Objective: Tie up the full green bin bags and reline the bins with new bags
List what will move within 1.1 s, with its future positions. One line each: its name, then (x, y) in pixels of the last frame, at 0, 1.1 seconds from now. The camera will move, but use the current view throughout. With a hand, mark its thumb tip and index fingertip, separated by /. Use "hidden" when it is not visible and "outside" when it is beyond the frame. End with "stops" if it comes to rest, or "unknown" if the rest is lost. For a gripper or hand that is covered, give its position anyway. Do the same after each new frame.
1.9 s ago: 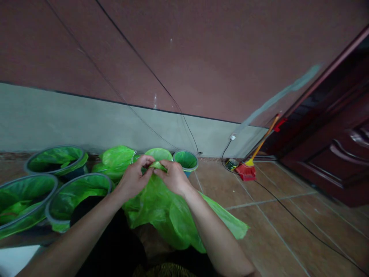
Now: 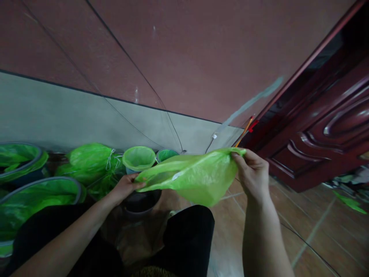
green plastic bin bag: (196, 175) (167, 161)
left hand: (147, 184)/(146, 180) (115, 153)/(112, 154)
right hand: (233, 154)/(230, 153) (191, 203)/(186, 203)

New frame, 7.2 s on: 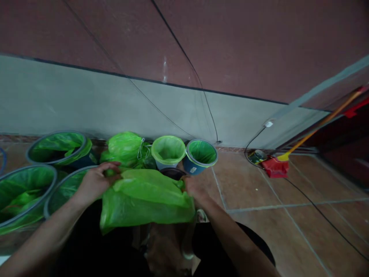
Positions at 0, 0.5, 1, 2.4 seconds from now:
green plastic bin bag: (147, 199) (165, 190) (164, 196) (174, 193)
left hand: (123, 174)/(118, 174) (158, 177)/(161, 177) (161, 178)/(165, 180) (147, 177)/(147, 180)

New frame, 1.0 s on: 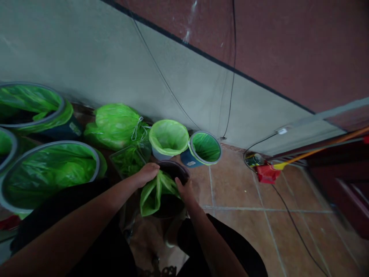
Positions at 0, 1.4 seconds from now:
green plastic bin bag: (158, 192) (170, 191)
left hand: (158, 172)/(162, 175) (141, 167)/(139, 169)
right hand: (179, 177)/(185, 175) (193, 173)/(190, 173)

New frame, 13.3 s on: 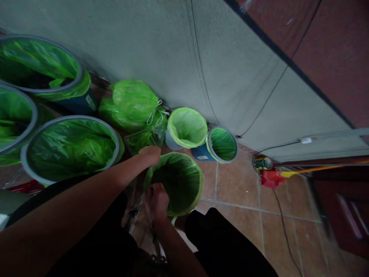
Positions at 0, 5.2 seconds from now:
left hand: (157, 162)/(156, 159) (180, 208)/(178, 205)

